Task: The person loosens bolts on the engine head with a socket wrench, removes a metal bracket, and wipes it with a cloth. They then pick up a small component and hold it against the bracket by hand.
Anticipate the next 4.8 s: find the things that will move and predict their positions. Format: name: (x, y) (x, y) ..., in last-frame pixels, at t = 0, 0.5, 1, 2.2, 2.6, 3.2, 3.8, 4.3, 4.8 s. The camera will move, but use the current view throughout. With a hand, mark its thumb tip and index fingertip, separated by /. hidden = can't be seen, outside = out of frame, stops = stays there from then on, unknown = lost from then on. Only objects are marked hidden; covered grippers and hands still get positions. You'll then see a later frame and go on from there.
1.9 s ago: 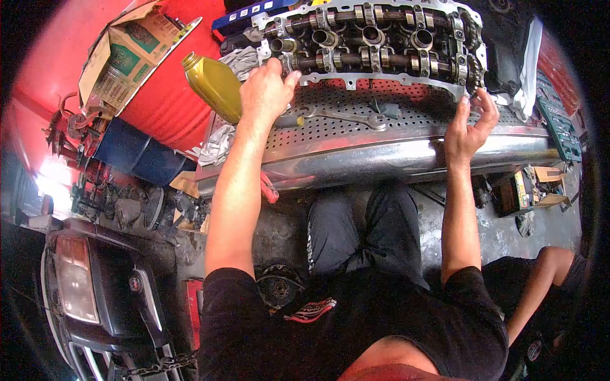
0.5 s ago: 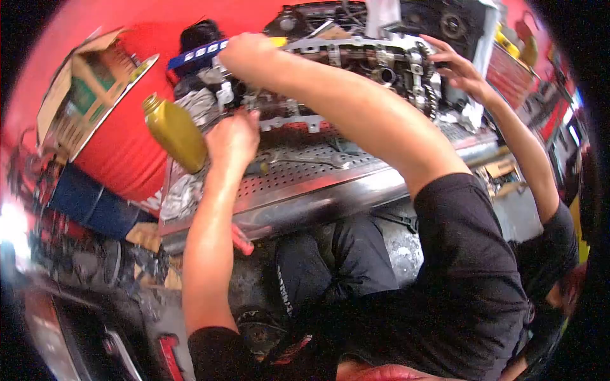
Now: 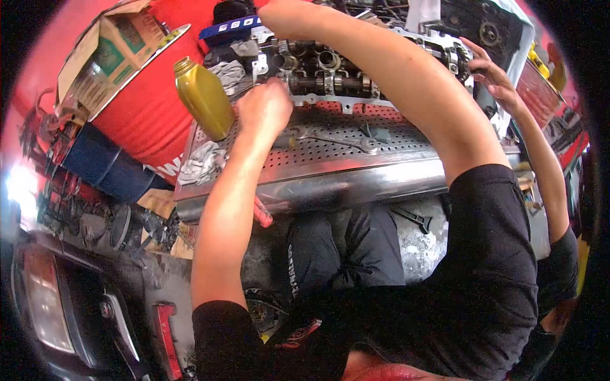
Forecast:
left hand: (285, 89)/(274, 95) (287, 92)/(272, 91) (286, 86)/(272, 94) (288, 84)/(275, 91) (291, 85)/(275, 93) (291, 86)/(276, 102) (283, 86)/(274, 79) (291, 83)/(280, 75) (287, 85)/(272, 92)
right hand: (269, 28)/(269, 21) (285, 25)/(284, 24) (279, 36)/(274, 33) (331, 158)/(330, 152) (332, 160)/(332, 155) (334, 163)/(335, 157) stops

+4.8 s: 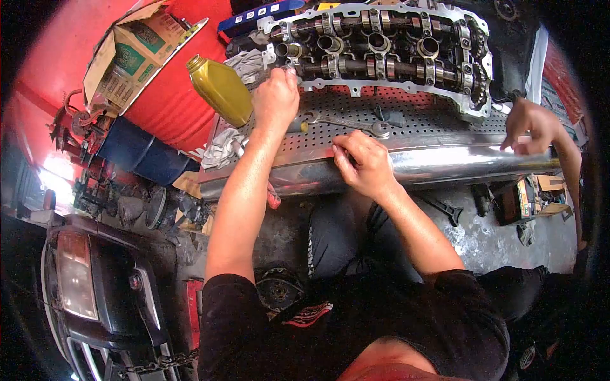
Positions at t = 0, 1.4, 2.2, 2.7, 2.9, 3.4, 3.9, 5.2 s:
silver camshaft bearing cap (first bracket): (291, 70) (290, 167) (305, 159) (320, 163) (324, 164) (325, 163) (334, 170) (371, 175)
left hand: (293, 72)/(280, 80) (277, 160)/(301, 156) (288, 150)/(310, 154) (303, 153)/(316, 158) (309, 155)/(323, 159) (310, 158)/(329, 163) (320, 161)/(329, 162) (357, 171)/(365, 175)
right hand: (338, 151)/(338, 144) (293, 187)/(290, 148) (301, 181)/(314, 140) (312, 186)/(330, 142) (318, 184)/(337, 145) (318, 187)/(338, 145) (330, 192)/(341, 147) (363, 199)/(378, 161)

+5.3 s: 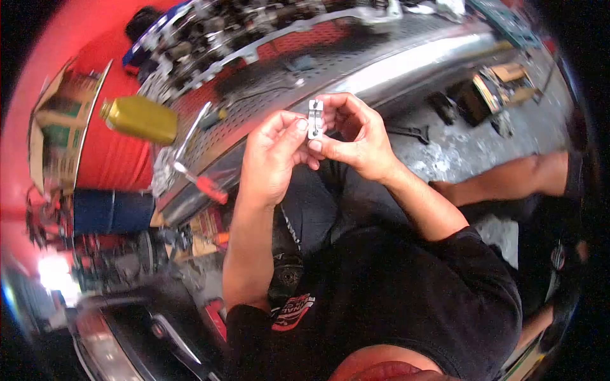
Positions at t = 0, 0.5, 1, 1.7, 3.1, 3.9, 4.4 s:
silver camshaft bearing cap (first bracket): (315, 120) (440, 142) (455, 177) (471, 176) hidden hidden hidden
left hand: (298, 121)/(310, 124) (432, 147)/(433, 137) (450, 182)/(450, 163) (159, 31)/(149, 33) (161, 28)/(151, 27) (164, 20)/(152, 21) (155, 25)/(146, 22)
right hand: (313, 143)/(318, 100) (436, 157)/(439, 133) (467, 179)/(455, 166) (478, 181)/(467, 173) (297, 83)/(297, 70) (287, 84)/(290, 76) (288, 85)/(291, 78)

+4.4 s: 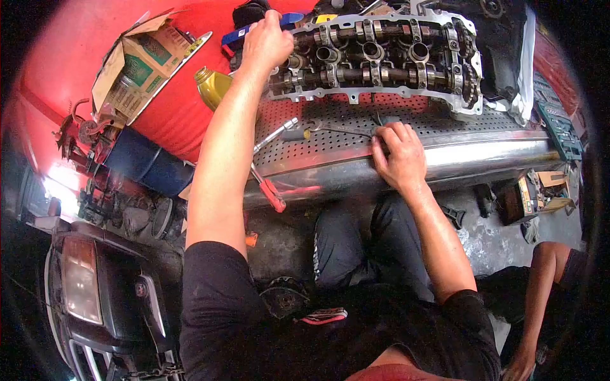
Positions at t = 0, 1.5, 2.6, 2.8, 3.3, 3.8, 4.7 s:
left hand: (284, 27)/(275, 19) (290, 51)/(274, 50) (287, 49)/(274, 49) stops

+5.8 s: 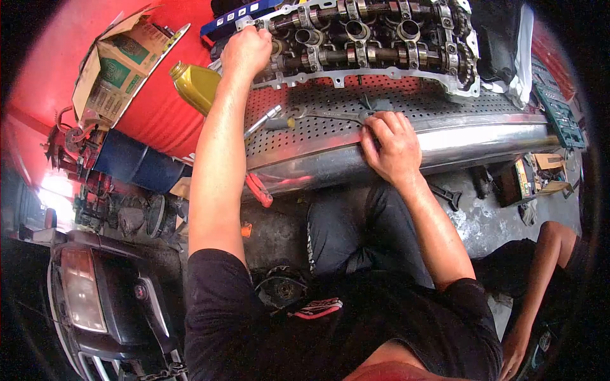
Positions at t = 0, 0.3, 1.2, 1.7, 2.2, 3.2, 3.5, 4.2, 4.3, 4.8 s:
left hand: (263, 33)/(252, 37) (264, 31)/(254, 37) (257, 31)/(250, 38) (260, 33)/(250, 38) (263, 34)/(250, 36) (254, 24)/(241, 36) (217, 48)/(210, 63) (257, 24)/(247, 24) (259, 23)/(250, 24) (270, 26)/(252, 20)
right hand: (369, 131)/(371, 124) (368, 131)/(370, 123) (363, 130)/(362, 123) (365, 131)/(365, 123) (366, 130)/(367, 123) (454, 2)/(466, 11) (466, 10)/(474, 23) (478, 31)/(480, 37) (479, 39)/(479, 44) (462, 23)/(468, 28)

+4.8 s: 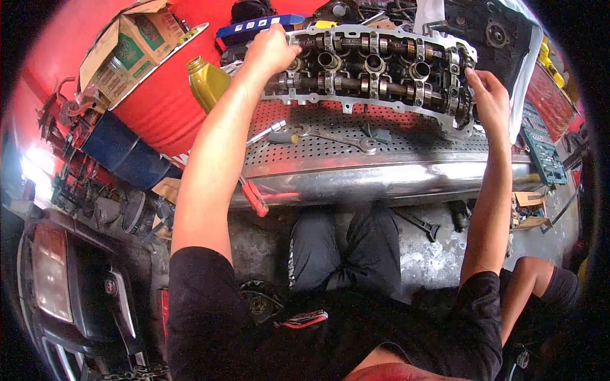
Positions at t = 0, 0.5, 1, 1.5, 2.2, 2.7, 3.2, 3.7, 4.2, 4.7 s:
silver camshaft bearing cap (second bracket): (288, 39) (285, 39) (309, 127) (312, 164) (314, 178) (321, 159) (299, 144) (282, 148) (303, 159) (302, 165)
crumpled grey-white cloth: (212, 159) (212, 159) (212, 159) (212, 159) (212, 159) (212, 159) (187, 142) (279, 164) (230, 176) (252, 189)
left hand: (296, 43)/(279, 34) (284, 38)/(277, 27) (290, 130)/(296, 102) (300, 167)/(310, 139) (306, 173)/(317, 161) (301, 177)/(298, 155) (184, 146)/(180, 150) (285, 150)/(282, 141) (227, 160)/(220, 151) (250, 177)/(237, 168)
right hand: (468, 71)/(472, 75) (478, 95)/(477, 95) (318, 173)/(337, 112) (299, 190)/(311, 139) (304, 201)/(313, 155) (307, 177)/(311, 151) (289, 164)/(294, 128) (291, 166)/(282, 132) (292, 184)/(290, 146) (293, 192)/(288, 157)

